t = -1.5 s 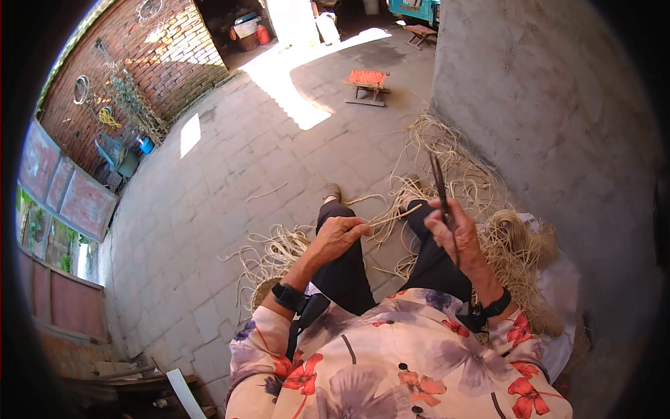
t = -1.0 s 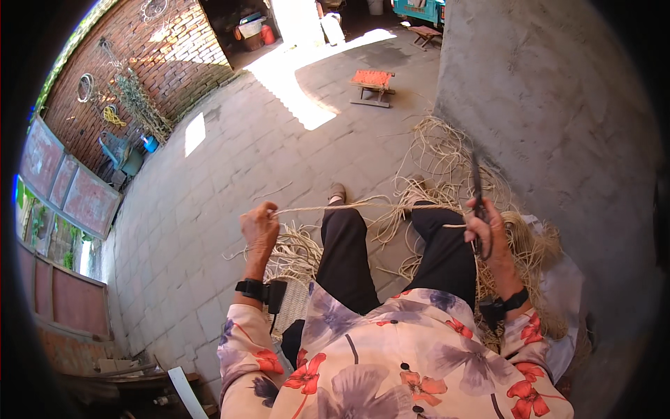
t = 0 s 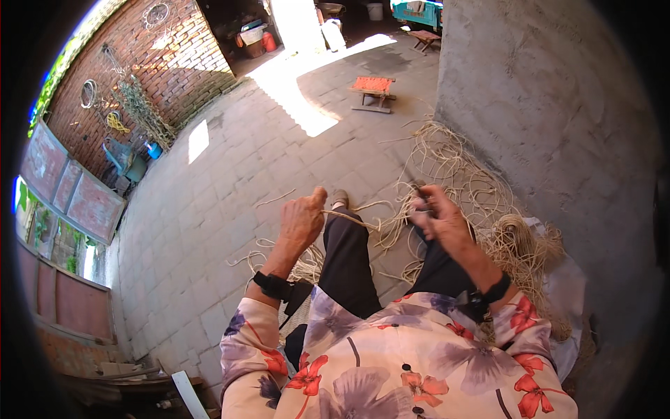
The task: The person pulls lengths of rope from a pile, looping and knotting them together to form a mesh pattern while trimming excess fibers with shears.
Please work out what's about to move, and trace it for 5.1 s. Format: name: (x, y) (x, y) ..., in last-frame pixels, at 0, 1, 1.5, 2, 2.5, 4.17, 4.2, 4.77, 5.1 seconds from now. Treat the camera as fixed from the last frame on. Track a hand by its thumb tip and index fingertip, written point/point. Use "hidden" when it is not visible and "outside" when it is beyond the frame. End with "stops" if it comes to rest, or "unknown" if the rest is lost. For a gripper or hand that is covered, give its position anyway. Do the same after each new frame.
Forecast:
dark metal shears: (419, 191) (557, 186) (457, 203) (543, 209) (400, 230) (455, 240) stops
tangled length of straw rope: (356, 219) (351, 261) (391, 218) (363, 205) (375, 245) (367, 238) stops
left hand: (320, 201)/(320, 199) (300, 209)/(304, 205) (347, 221)/(354, 212) (347, 223)/(342, 235) (372, 237)/(368, 233) (328, 236)/(326, 237) (328, 237)/(326, 238) (337, 240)/(336, 238) (339, 239)/(339, 238)
right hand: (414, 216)/(417, 196) (549, 198)/(556, 186) (452, 225)/(449, 207) (534, 214)/(538, 207) (408, 237)/(397, 245) (463, 241)/(448, 249) (464, 241)/(448, 249) unknown

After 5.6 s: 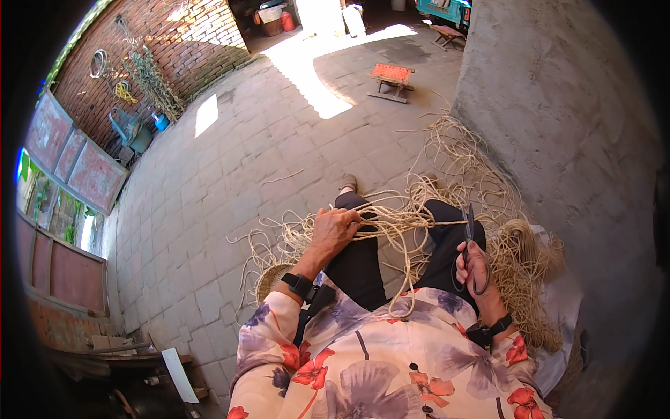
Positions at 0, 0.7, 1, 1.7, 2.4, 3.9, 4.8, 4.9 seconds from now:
dark metal shears: (469, 239) (479, 238) (488, 240) (376, 214) (567, 177) (515, 201) (391, 217) (401, 209)
tangled length of straw rope: (389, 219) (356, 198) (286, 156) (361, 196) (328, 201) (309, 212) (320, 217) (334, 222)
left hand: (358, 225)/(356, 223) (313, 198)/(311, 200) (263, 159)/(262, 160) (352, 198)/(350, 194) (270, 203)/(271, 201) (331, 210)/(333, 203) (340, 244)/(343, 220) (326, 235)/(328, 218)
right hand: (475, 242)/(462, 249) (481, 241)/(468, 248) (488, 241)/(477, 248) (395, 226)/(392, 204) (565, 192)/(572, 176) (509, 216)/(517, 198) (389, 243)/(391, 221) (400, 237)/(401, 215)

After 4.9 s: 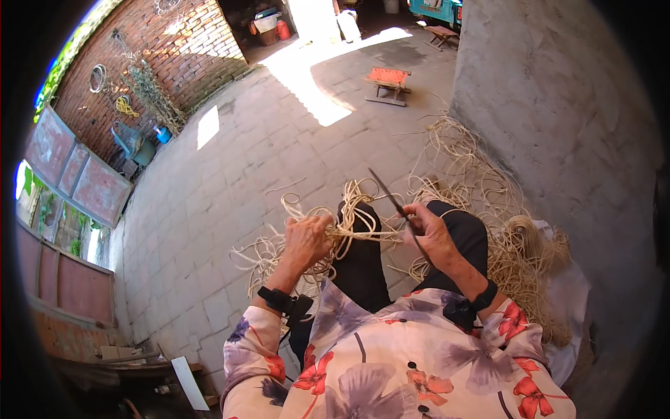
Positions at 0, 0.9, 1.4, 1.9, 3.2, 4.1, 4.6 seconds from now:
dark metal shears: (400, 209) (604, 220) (424, 243) (388, 236) (532, 253) (399, 185) (404, 184)
tangled length of straw rope: (335, 225) (342, 226) (350, 221) (337, 234) (333, 193) (334, 224) (336, 228)
left hand: (328, 238)/(330, 222) (306, 237)/(312, 225) (321, 237)/(330, 228) (364, 253)/(361, 248) (268, 143)/(271, 144) (318, 161)/(330, 164) (310, 200)/(310, 195)
right hand: (400, 237)/(400, 216) (596, 217)/(601, 214) (432, 260)/(423, 255) (388, 245)/(381, 244) (528, 254)/(535, 246) (387, 213)/(384, 178) (392, 209)/(388, 188)

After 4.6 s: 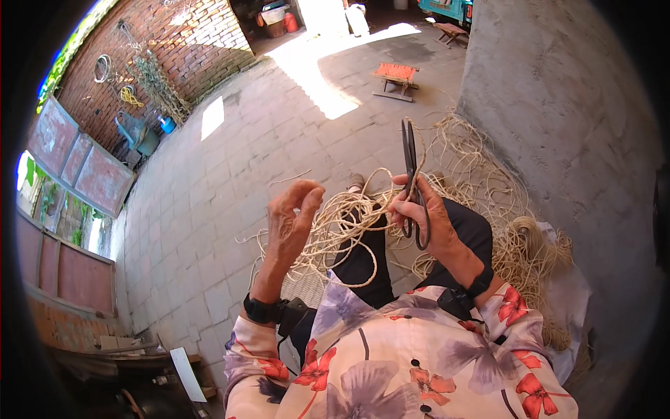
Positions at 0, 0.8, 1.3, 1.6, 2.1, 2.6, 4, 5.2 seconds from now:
dark metal shears: (412, 180) (452, 210) (454, 210) (458, 213) (457, 215) (457, 216) (538, 200) (567, 211)
tangled length of straw rope: (343, 222) (354, 230) (360, 233) (364, 236) (362, 238) (361, 238) (328, 208) (327, 199)
left hand: (318, 193)/(318, 188) (358, 267)/(359, 260) (308, 220)/(310, 216) (334, 235)/(335, 236) (328, 232)/(336, 237) (337, 243)/(339, 241) (215, 181)/(213, 179) (263, 174)/(267, 168)
right hand: (400, 205)/(397, 184) (441, 225)/(438, 207) (447, 227)/(441, 215) (452, 230)/(446, 219) (450, 231)/(444, 221) (449, 232)/(444, 221) (530, 203)/(530, 192) (556, 220)/(559, 211)

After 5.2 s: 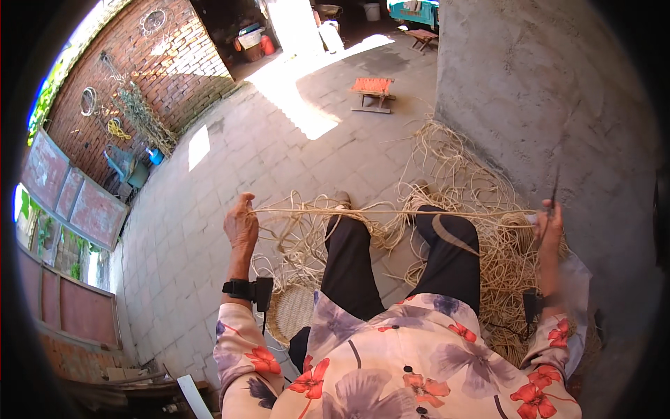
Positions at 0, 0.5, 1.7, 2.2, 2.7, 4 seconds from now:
dark metal shears: (552, 201) (413, 205) (418, 248) (443, 219) (451, 228) (423, 191)
tangled length of straw rope: (309, 222) (350, 214) (362, 211) (364, 223) (372, 229) (365, 227)
left hand: (247, 203)/(251, 197) (346, 209)/(353, 200) (354, 218)/(355, 214) (344, 240)/(344, 227) (359, 254)/(356, 246) (355, 262)/(355, 249)
right hand: (541, 213)/(544, 203) (413, 225)/(413, 198) (419, 263)/(413, 258) (448, 224)/(436, 232) (449, 235)/(444, 242) (412, 206)/(412, 192)

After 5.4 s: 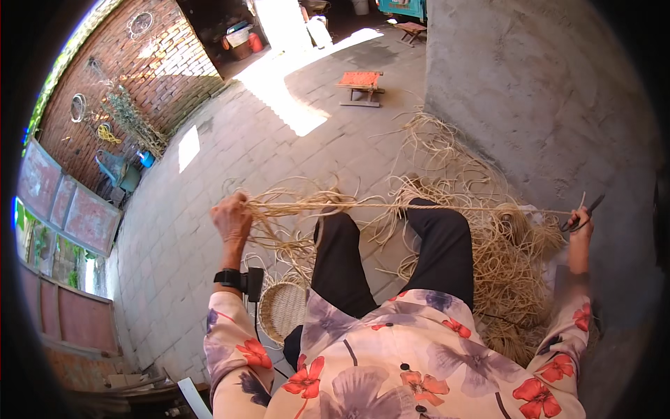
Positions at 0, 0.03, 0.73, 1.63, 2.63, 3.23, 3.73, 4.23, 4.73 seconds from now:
dark metal shears: (582, 215) (588, 221) (416, 194) (396, 232) (439, 206) (471, 186) (513, 191) (506, 194) (536, 193)
tangled length of straw rope: (288, 215) (283, 211) (297, 239) (310, 243) (295, 219) (305, 220) (333, 255) (340, 249) (301, 220)
left hand: (245, 204)/(246, 200) (234, 203)/(235, 198) (294, 217)/(299, 205) (262, 201)/(258, 196) (278, 206)/(283, 208) (278, 209)/(276, 209) (285, 297)/(293, 281) (353, 237)/(352, 223) (267, 211)/(265, 205)
right hand: (580, 209)/(583, 205) (584, 214)/(586, 210) (420, 219)/(416, 189) (400, 255)/(392, 238) (429, 227)/(430, 210) (462, 202)/(464, 186) (502, 201)/(504, 189) (494, 213)/(496, 197) (526, 204)/(529, 192)

